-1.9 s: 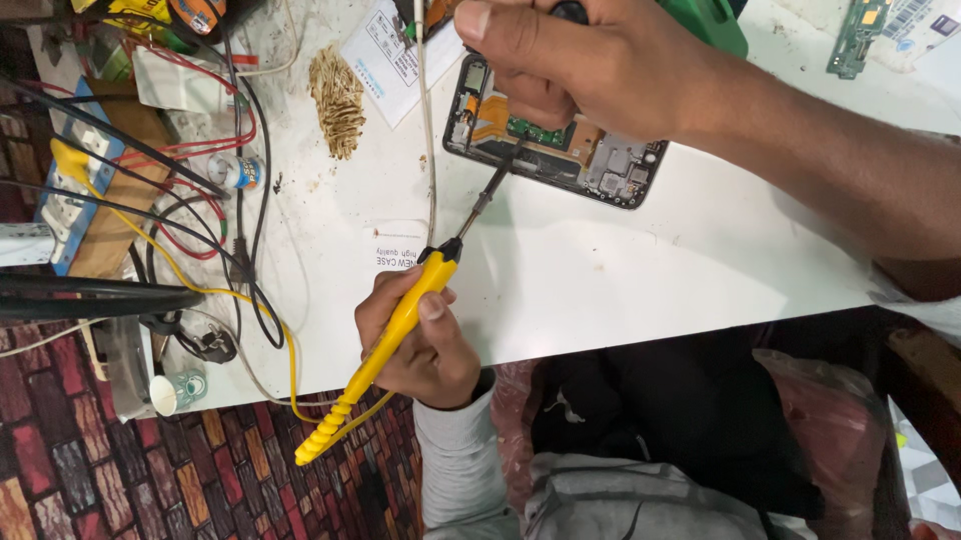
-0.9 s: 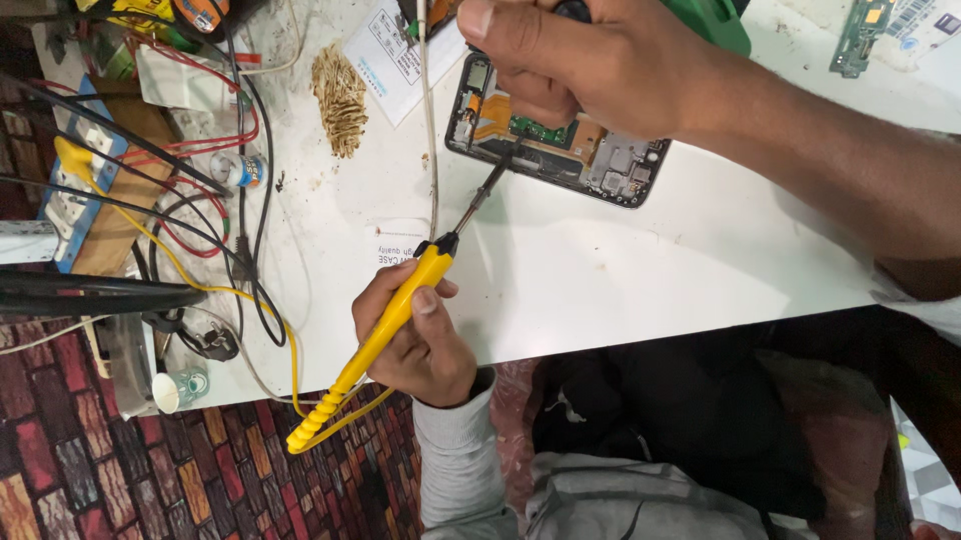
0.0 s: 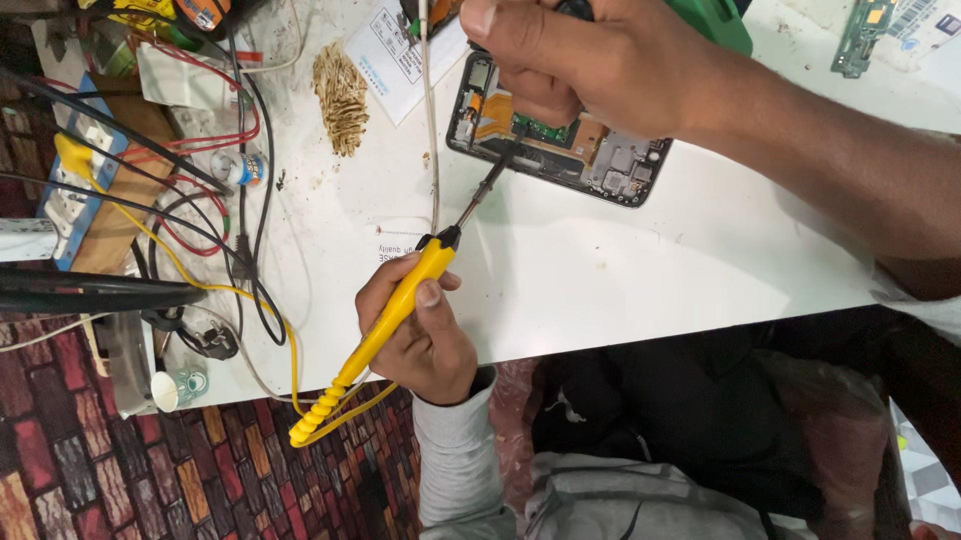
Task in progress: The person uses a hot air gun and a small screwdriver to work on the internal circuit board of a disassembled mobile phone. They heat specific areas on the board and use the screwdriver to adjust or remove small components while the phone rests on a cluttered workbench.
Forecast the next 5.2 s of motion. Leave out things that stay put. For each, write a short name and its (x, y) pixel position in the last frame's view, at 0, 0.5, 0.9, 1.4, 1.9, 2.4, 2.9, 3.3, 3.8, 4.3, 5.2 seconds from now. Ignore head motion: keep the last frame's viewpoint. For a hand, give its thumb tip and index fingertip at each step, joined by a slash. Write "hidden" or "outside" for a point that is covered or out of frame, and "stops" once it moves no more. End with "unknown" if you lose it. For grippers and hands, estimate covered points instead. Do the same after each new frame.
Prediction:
yellow soldering iron: (407, 294) (408, 295) (405, 301) (407, 299) (408, 299) (409, 298) (411, 294) (417, 299) (412, 294) (430, 297) (417, 306)
left hand: (425, 281)/(408, 257) (427, 283)/(408, 260) (422, 287)/(404, 264) (424, 287)/(408, 263) (424, 287)/(406, 263) (427, 285)/(408, 262) (429, 284)/(411, 259) (438, 283)/(418, 261) (432, 281)/(411, 258) (450, 278)/(428, 254) (435, 289)/(418, 271)
right hand: (479, 25)/(530, 88) (479, 23)/(539, 90) (482, 24)/(529, 86) (478, 24)/(529, 85) (477, 25)/(528, 86) (478, 26)/(530, 91) (479, 25)/(538, 95) (483, 20)/(544, 96) (480, 20)/(540, 98) (471, 20)/(525, 88) (485, 15)/(550, 91)

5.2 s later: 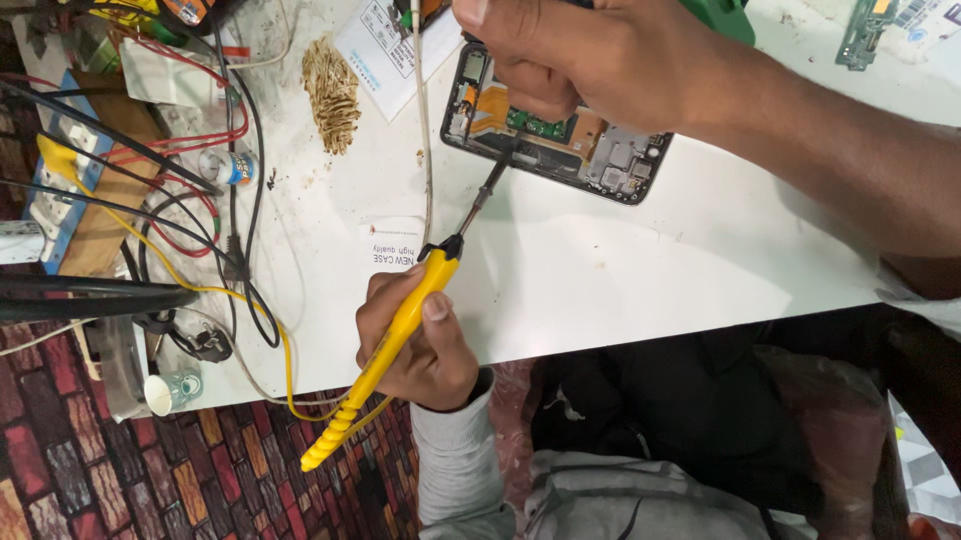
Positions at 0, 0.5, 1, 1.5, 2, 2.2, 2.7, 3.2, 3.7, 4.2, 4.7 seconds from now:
yellow soldering iron: (411, 307) (416, 299) (444, 288) (418, 301) (417, 299) (414, 297) (389, 301) (395, 302) (408, 291) (353, 309) (300, 277)
small black handheld magnifier: (541, 4) (539, 7) (474, 33) (472, 36) (471, 37) (470, 35) (474, 30) (471, 36) (470, 40) (522, 15) (499, 35)
left hand: (429, 290)/(411, 272) (434, 284)/(414, 261) (462, 273)/(441, 249) (437, 287)/(418, 263) (438, 286)/(417, 262) (434, 283)/(414, 261) (400, 289)/(388, 267) (410, 290)/(395, 268) (429, 279)/(407, 257) (359, 303)/(333, 285) (314, 258)/(290, 237)
right hand: (474, 12)/(542, 88) (479, 13)/(556, 96) (484, 20)/(540, 90) (483, 20)/(548, 91) (480, 19)/(552, 97) (484, 23)/(549, 95) (490, 21)/(553, 85) (479, 22)/(542, 87) (483, 28)/(543, 91) (481, 32)/(541, 76) (476, 32)/(563, 89)

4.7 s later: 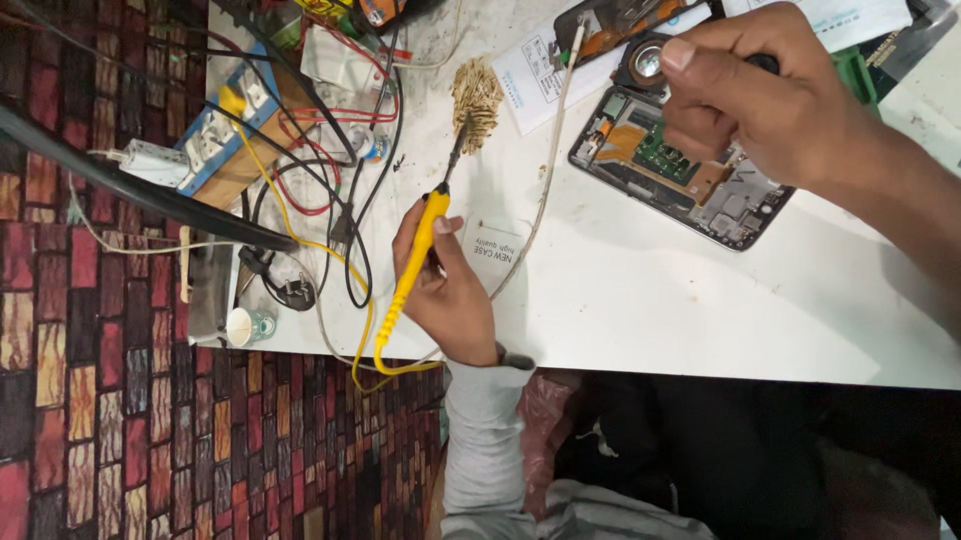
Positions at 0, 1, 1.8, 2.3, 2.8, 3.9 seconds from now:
yellow soldering iron: (422, 240) (466, 269) (559, 304) (564, 312) (566, 310) (536, 305)
small black handheld magnifier: (694, 63) (707, 51) (717, 49) stops
left hand: (441, 225)/(422, 203) (479, 264)/(466, 239) (575, 294)/(567, 268) (580, 297)/(575, 273) (582, 299)/(577, 271) (553, 296)/(541, 265)

